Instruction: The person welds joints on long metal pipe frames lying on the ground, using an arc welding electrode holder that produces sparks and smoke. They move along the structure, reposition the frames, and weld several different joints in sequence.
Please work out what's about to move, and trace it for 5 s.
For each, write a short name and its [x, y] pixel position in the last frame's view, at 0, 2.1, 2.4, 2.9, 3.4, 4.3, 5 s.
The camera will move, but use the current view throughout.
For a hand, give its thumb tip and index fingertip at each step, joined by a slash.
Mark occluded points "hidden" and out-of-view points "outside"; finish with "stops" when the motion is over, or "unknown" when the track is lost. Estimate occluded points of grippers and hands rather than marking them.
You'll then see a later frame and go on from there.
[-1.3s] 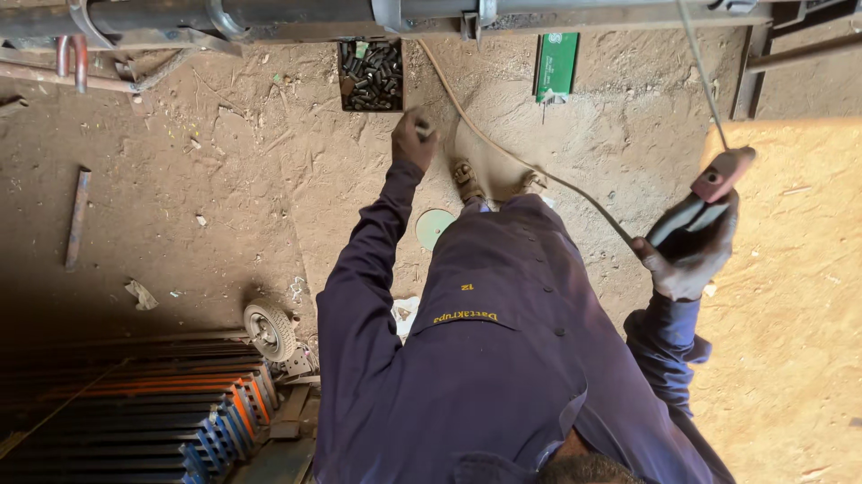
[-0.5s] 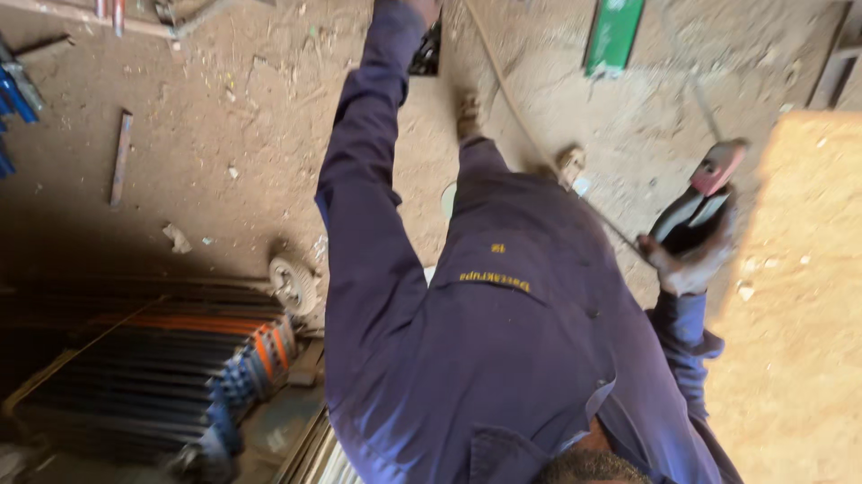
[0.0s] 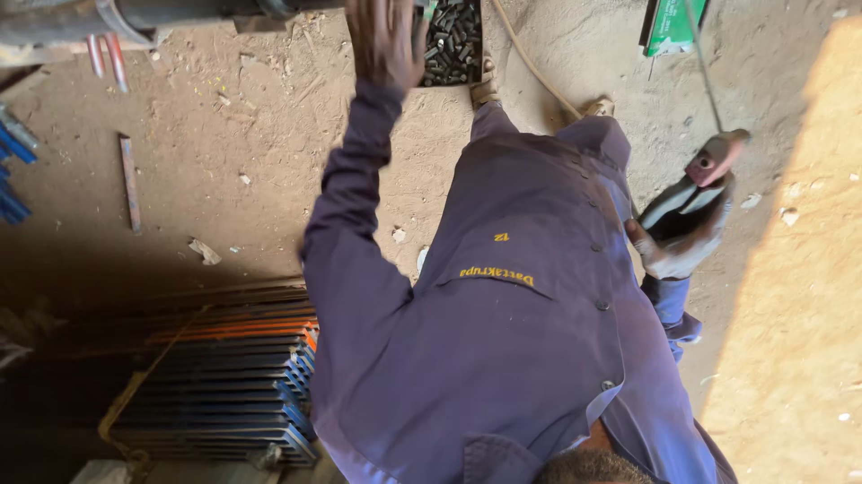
red and black welding electrode holder: [698, 184] [674, 157] [674, 157] [669, 159] [724, 166] [837, 38] outside
welding cable: [566, 105] [576, 102] [576, 101] [574, 99] [580, 99] [671, 138] [562, 143]
right hand: [630, 225]/[722, 176] [608, 201]/[707, 152] [608, 201]/[707, 150] [605, 202]/[705, 150] [643, 210]/[753, 163] [755, 130]/outside outside

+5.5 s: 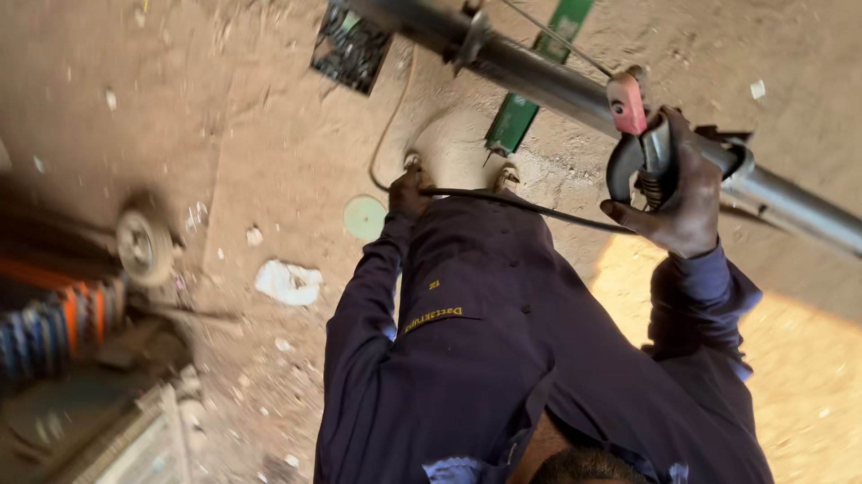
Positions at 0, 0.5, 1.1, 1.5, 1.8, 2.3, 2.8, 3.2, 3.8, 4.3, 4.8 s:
red and black welding electrode holder: [637, 137] [601, 123] [575, 117] [562, 111] [576, 108] [558, 106] [570, 116] [563, 114] [555, 104] stops
welding cable: [438, 192] [444, 207] [442, 208] [443, 203] [440, 200] [437, 203] [436, 209] [434, 211] [437, 207] [427, 207] [427, 207]
left hand: [435, 183]/[420, 162] [442, 206]/[430, 177] [441, 195]/[428, 170] [442, 202]/[426, 172] [441, 200]/[425, 170] [450, 196]/[425, 169] [440, 201]/[419, 175] [436, 207]/[417, 180] [442, 203]/[427, 177] [446, 204]/[421, 177] [450, 202]/[423, 176]
right hand: [606, 201]/[665, 111] [580, 179]/[628, 92] [562, 174]/[595, 91] [549, 177]/[601, 77] [554, 167]/[603, 78] [548, 174]/[604, 79] [553, 172]/[601, 85] [548, 171]/[596, 80] [542, 171]/[590, 75] [539, 167]/[590, 68] [539, 165]/[591, 68]

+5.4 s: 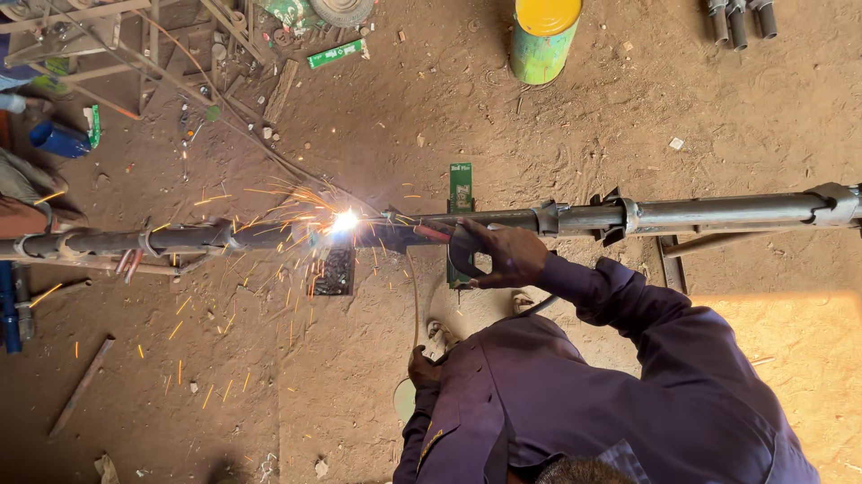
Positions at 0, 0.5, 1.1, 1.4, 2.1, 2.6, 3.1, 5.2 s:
red and black welding electrode holder: [455, 239] [457, 240] [456, 239] [457, 238] [455, 237] [456, 241] [479, 242] [467, 324]
welding cable: [438, 360] [436, 360] [437, 362] [437, 361] [437, 359] [433, 359] [451, 362] [375, 355]
left hand: [453, 347]/[421, 338] [452, 347]/[423, 336] [446, 351]/[421, 335] [451, 348]/[421, 336] [450, 347]/[421, 336] [452, 340]/[422, 334] [447, 362]/[425, 343] [333, 253]/[321, 228]
right hand: [474, 286]/[465, 213] [475, 285]/[469, 214] [475, 283]/[468, 213] [475, 283]/[467, 213] [475, 283]/[467, 212] [472, 275]/[466, 213] [490, 281]/[481, 217] [445, 368]/[479, 309]

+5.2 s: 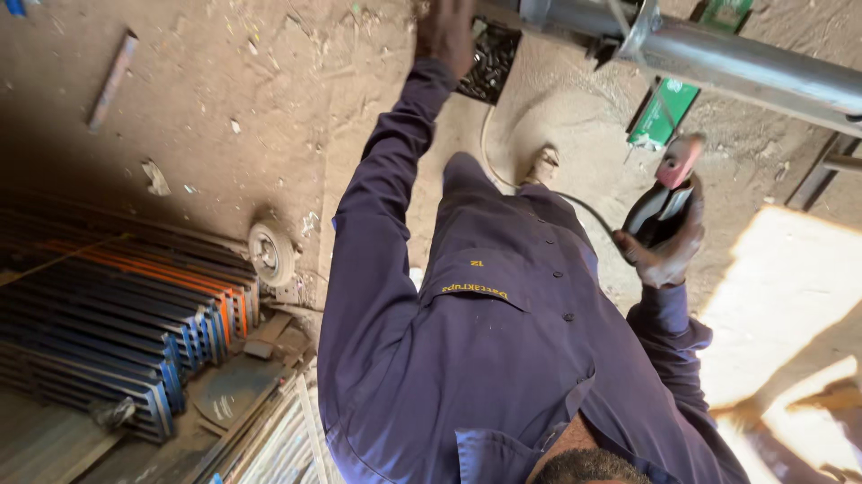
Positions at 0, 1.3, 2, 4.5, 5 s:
red and black welding electrode holder: [667, 192] [402, 172] [380, 161] [377, 149] [394, 186]
long steel pipe frame with collars: [633, 34] outside outside hidden hidden
welding cable: [519, 186] [399, 126] [405, 105] [403, 109] [385, 132]
left hand: [478, 16]/outside outside outside unknown
right hand: [614, 234]/[688, 178] [364, 200]/[422, 171] [342, 189]/[401, 157] [340, 179]/[398, 145] [355, 207]/[415, 178]

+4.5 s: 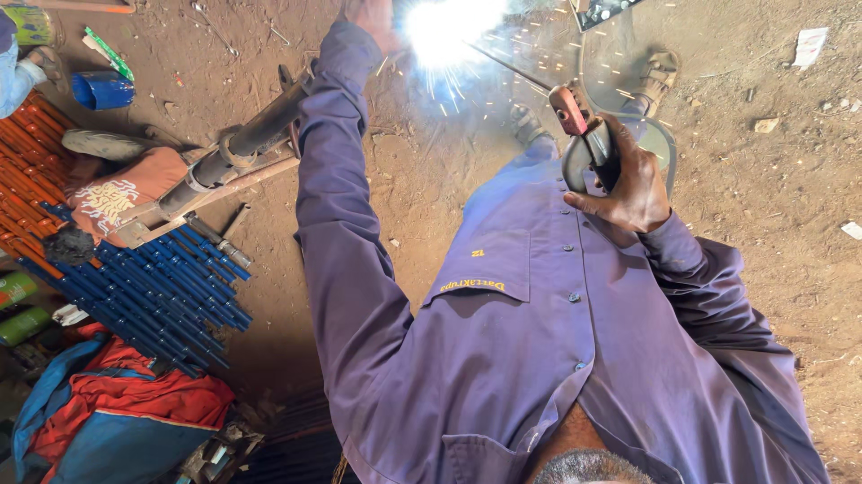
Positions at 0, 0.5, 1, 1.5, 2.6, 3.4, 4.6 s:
red and black welding electrode holder: [583, 137] [635, 155] [681, 101] [690, 34] outside outside outside
welding cable: [583, 74] [578, 115] [549, 147] [534, 140] [611, 124] [665, 91] [719, 89]
right hand: [567, 197]/[606, 112] [607, 211]/[654, 127] [621, 186]/[692, 83] [687, 76]/outside outside outside outside

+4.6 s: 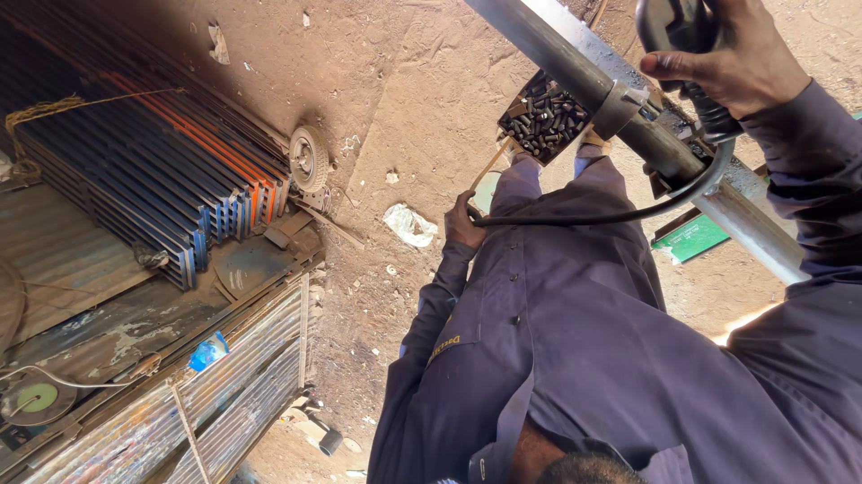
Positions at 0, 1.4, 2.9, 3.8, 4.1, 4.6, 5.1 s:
red and black welding electrode holder: [680, 34] [668, 28] [524, 137] [519, 134] [515, 136] stops
welding cable: [492, 221] [491, 217] [460, 214] stops
left hand: [491, 216]/[473, 187] [490, 211]/[471, 184] [455, 211]/[438, 192] stops
right hand: [645, 75]/outside [626, 83]/outside [508, 187]/[554, 119] [504, 185]/[548, 115] stops

